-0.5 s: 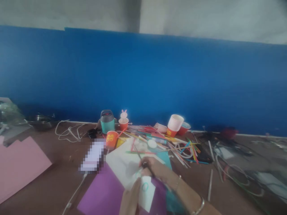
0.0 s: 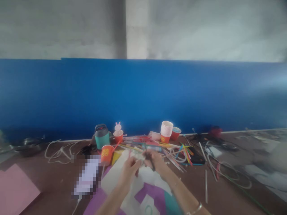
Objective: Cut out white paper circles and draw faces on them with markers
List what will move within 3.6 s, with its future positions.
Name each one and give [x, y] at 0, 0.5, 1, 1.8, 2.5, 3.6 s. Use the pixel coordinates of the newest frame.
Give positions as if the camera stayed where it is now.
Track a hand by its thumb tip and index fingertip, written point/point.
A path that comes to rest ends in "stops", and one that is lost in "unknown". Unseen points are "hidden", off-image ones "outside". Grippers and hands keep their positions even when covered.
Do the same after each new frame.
black-handled scissors: [146, 155] [142, 164] stops
left hand: [143, 161]/[139, 165] [136, 155]/[135, 159] stops
right hand: [142, 159]/[142, 156] [136, 170]/[138, 168] [135, 169]/[138, 168] [135, 167]/[138, 171] [136, 166]/[141, 170] [139, 165]/[142, 171]

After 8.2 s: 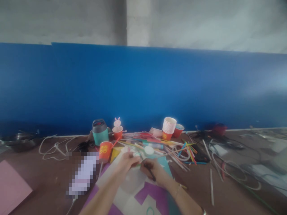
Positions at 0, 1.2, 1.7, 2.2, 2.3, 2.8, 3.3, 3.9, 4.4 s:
black-handled scissors: [144, 163] hidden hidden hidden [149, 159] [145, 161] stops
small white paper circle cutout: [137, 155] [135, 155] [135, 155] [141, 162] [142, 162] [139, 152] stops
left hand: [142, 157]/[139, 161] [140, 159]/[136, 161] [139, 160]/[133, 163] [144, 168]/[137, 168] [146, 166]/[138, 167] [142, 153]/[139, 158] [142, 154]/[141, 161] [143, 154]/[141, 161] [143, 154]/[141, 158]

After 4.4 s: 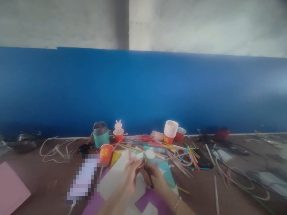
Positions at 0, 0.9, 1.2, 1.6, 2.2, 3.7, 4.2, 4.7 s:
left hand: [144, 158]/[142, 162] [143, 158]/[140, 162] [142, 157]/[138, 163] [142, 158]/[137, 164] [140, 159]/[136, 164] [143, 159]/[137, 162] [143, 159]/[138, 163] unknown
right hand: [139, 169]/[143, 173] [144, 167]/[146, 175] [144, 166]/[146, 175] [143, 167]/[146, 175] [142, 169]/[145, 176] [141, 170]/[145, 175] [142, 169]/[145, 177] [143, 171]/[145, 177]

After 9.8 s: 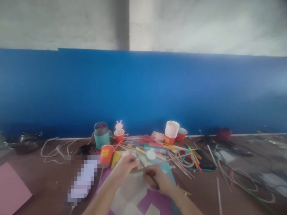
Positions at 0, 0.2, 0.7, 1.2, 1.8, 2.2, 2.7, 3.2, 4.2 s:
black-handled scissors: [146, 170] [146, 169] [146, 170] [146, 170] [146, 170] [146, 171] [145, 172] [150, 166] [152, 163]
small white paper circle cutout: [138, 159] [138, 158] [138, 159] [138, 158] [138, 159] [137, 160] [136, 161] [139, 162] [146, 163]
right hand: [143, 176]/[145, 179] [144, 174]/[146, 177] [143, 174]/[146, 178] [143, 173]/[146, 178] [142, 174]/[145, 177] [143, 176]/[145, 179] [142, 178]/[145, 184] [146, 168]/[146, 172] [146, 165]/[148, 170]

